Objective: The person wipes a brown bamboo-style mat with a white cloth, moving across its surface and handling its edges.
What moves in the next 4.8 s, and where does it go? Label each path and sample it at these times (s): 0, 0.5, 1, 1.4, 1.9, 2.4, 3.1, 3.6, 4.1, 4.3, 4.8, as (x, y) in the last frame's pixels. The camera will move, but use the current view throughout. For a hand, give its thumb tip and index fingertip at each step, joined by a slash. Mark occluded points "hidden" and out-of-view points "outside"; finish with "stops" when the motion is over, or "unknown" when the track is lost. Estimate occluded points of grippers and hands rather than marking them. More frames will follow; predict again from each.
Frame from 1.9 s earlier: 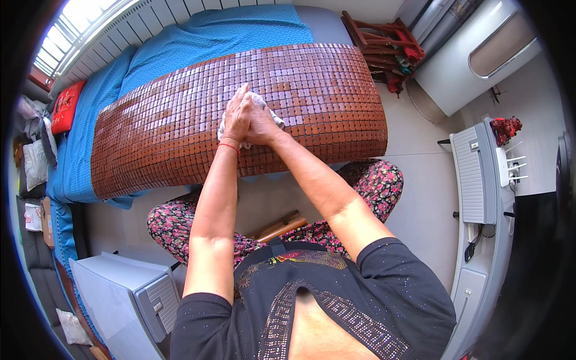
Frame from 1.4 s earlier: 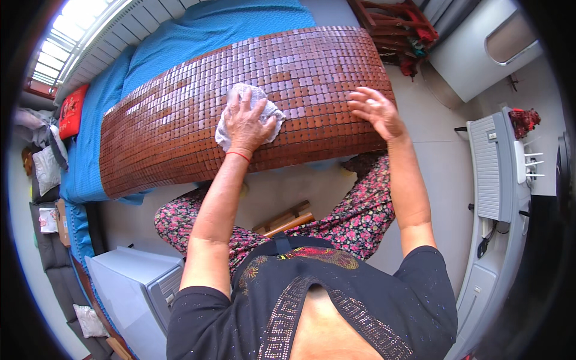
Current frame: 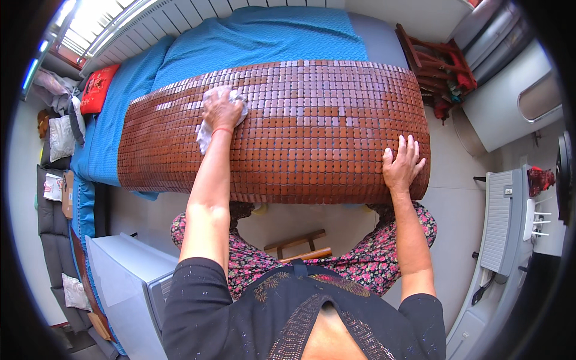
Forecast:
white cloth: (221, 117) (318, 113) (242, 156) (221, 151) (224, 159) (181, 143) (233, 88) (239, 146) (262, 151) (268, 118) (268, 84)
left hand: (239, 102)/(229, 91) (344, 119)/(345, 100) (260, 156)/(251, 137) (238, 142)/(222, 132) (243, 156)/(230, 140) (191, 129)/(178, 127) (252, 77)/(242, 66) (253, 145)/(249, 126) (279, 150)/(275, 131) (288, 115)/(281, 98) (287, 82)/(282, 68)

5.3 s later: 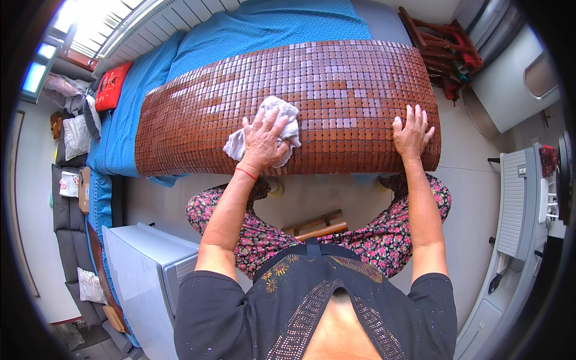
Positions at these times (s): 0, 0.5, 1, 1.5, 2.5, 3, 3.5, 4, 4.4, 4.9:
white cloth: (265, 131) (262, 125) (264, 115) (266, 98) (300, 118) (216, 125) (321, 106) (291, 97) (362, 134) (223, 126)
brown bamboo mat: (286, 108) (286, 108) (286, 108) (286, 108) (286, 108) (305, 110) (299, 106) (294, 104) (277, 111) (269, 113)
left hand: (286, 141)/(285, 117) (273, 121)/(261, 105) (264, 94)/(249, 71) (268, 107)/(268, 83) (309, 123)/(310, 107) (226, 122)/(211, 110) (332, 113)/(326, 87) (302, 101)/(292, 80) (380, 145)/(376, 127) (232, 121)/(220, 116)
right hand: (398, 120)/(411, 107) (397, 118)/(410, 106) (396, 119)/(409, 107) (399, 122)/(411, 109) (400, 122)/(412, 109) (422, 116)/(436, 110) (419, 118)/(438, 117) (414, 116)/(429, 111) (424, 111)/(433, 107) (430, 109)/(434, 107)

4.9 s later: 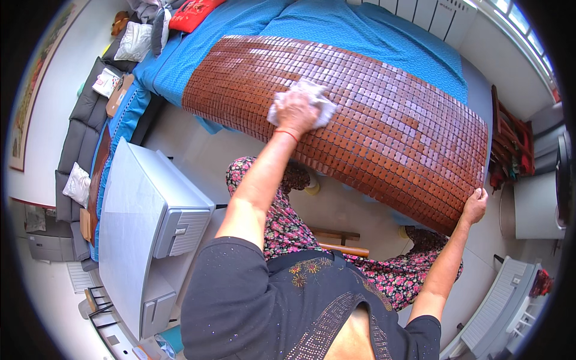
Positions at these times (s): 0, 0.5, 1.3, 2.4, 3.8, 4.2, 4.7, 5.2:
white cloth: (303, 106) (305, 109) (277, 92) (464, 136) (455, 126) (448, 129) (434, 192) (461, 198)
brown bamboo mat: (342, 115) (345, 117) (343, 114) (371, 124) (367, 123) (363, 124) stops
left hand: (314, 107)/(305, 95) (324, 113)/(308, 100) (294, 92)/(283, 83) (468, 150)/(472, 137) (461, 134)/(460, 123) (454, 138)/(457, 123) (430, 203)/(444, 190) (461, 213)/(474, 204)
right hand: (479, 189)/(483, 189) (479, 188)/(483, 188) (479, 190)/(483, 190) (470, 190)/(477, 190) (469, 192)/(477, 191) (475, 189)/(473, 186) (479, 184)/(465, 181) (483, 180)/(476, 181)

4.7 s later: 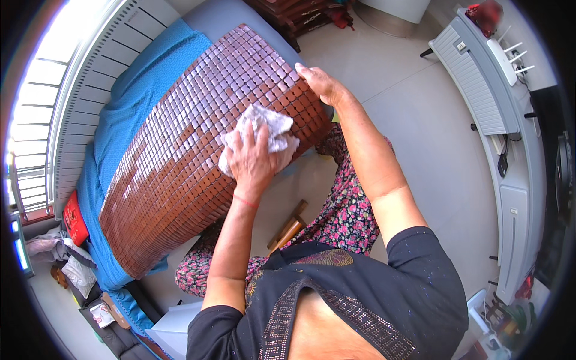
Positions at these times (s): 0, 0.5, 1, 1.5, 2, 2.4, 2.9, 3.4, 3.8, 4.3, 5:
white cloth: (261, 139) (291, 101) (250, 162) (224, 168) (219, 177) (172, 212) (233, 110) (201, 78) (223, 116) (197, 169) (175, 103)
left hand: (273, 146)/(266, 124) (313, 104)/(311, 83) (263, 172)/(261, 157) (246, 165)/(225, 154) (234, 178)/(220, 166) (179, 203)/(165, 205) (254, 106)/(238, 95) (208, 71)/(202, 64) (240, 114)/(228, 99) (210, 165)/(197, 152) (179, 96)/(174, 91)
right hand: (296, 64)/(287, 79) (296, 55)/(300, 61) (291, 74)/(298, 63) (283, 76)/(301, 59) (286, 77)/(307, 54) (285, 77)/(307, 55) (286, 82)/(307, 59) (285, 86)/(307, 64) (276, 89)/(280, 65) (263, 110)/(266, 83) (262, 115)/(264, 88)

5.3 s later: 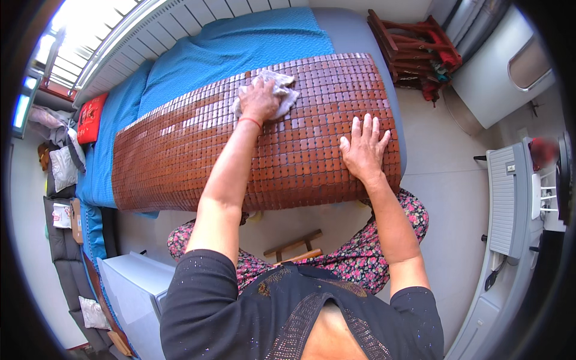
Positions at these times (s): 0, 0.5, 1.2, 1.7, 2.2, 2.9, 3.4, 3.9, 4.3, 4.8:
white cloth: (267, 96) (271, 179) (278, 83) (282, 123) (228, 170) (236, 106) (244, 104) (246, 180) (178, 179) (228, 171)
left hand: (276, 95)/(271, 85) (286, 187)/(280, 167) (291, 81)/(282, 73) (296, 127)/(287, 112) (241, 169)/(232, 154) (243, 100)/(241, 96) (255, 99)/(250, 91) (262, 182)/(247, 168) (184, 171)/(172, 169) (245, 167)/(230, 159)
right hand: (344, 139)/(358, 119) (345, 137)/(360, 118) (342, 142)/(356, 121) (342, 137)/(356, 117) (353, 137)/(364, 118) (339, 103)/(357, 89) (337, 100)/(355, 86) stops

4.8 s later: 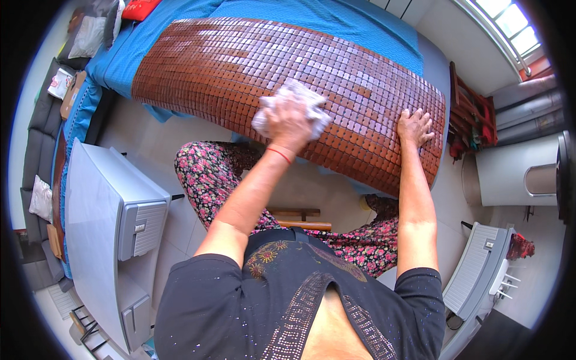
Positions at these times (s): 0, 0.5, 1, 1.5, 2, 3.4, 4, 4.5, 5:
white cloth: (292, 111) (253, 90) (235, 51) (366, 88) (281, 99) (190, 69) (342, 103) (315, 93) (313, 100)
left hand: (312, 116)/(299, 101) (265, 89)/(256, 81) (244, 44)/(238, 40) (380, 99)/(378, 82) (294, 104)/(289, 94) (194, 59)/(189, 59) (348, 111)/(351, 96) (329, 105)/(334, 88) (326, 115)/(331, 95)
right hand: (406, 111)/(422, 109) (409, 114)/(424, 112) (408, 118)/(424, 115) (405, 116)/(422, 113) (408, 113)/(424, 112) (410, 130)/(427, 125) (404, 126)/(422, 121) (427, 82)/(444, 89) (421, 70)/(428, 76)

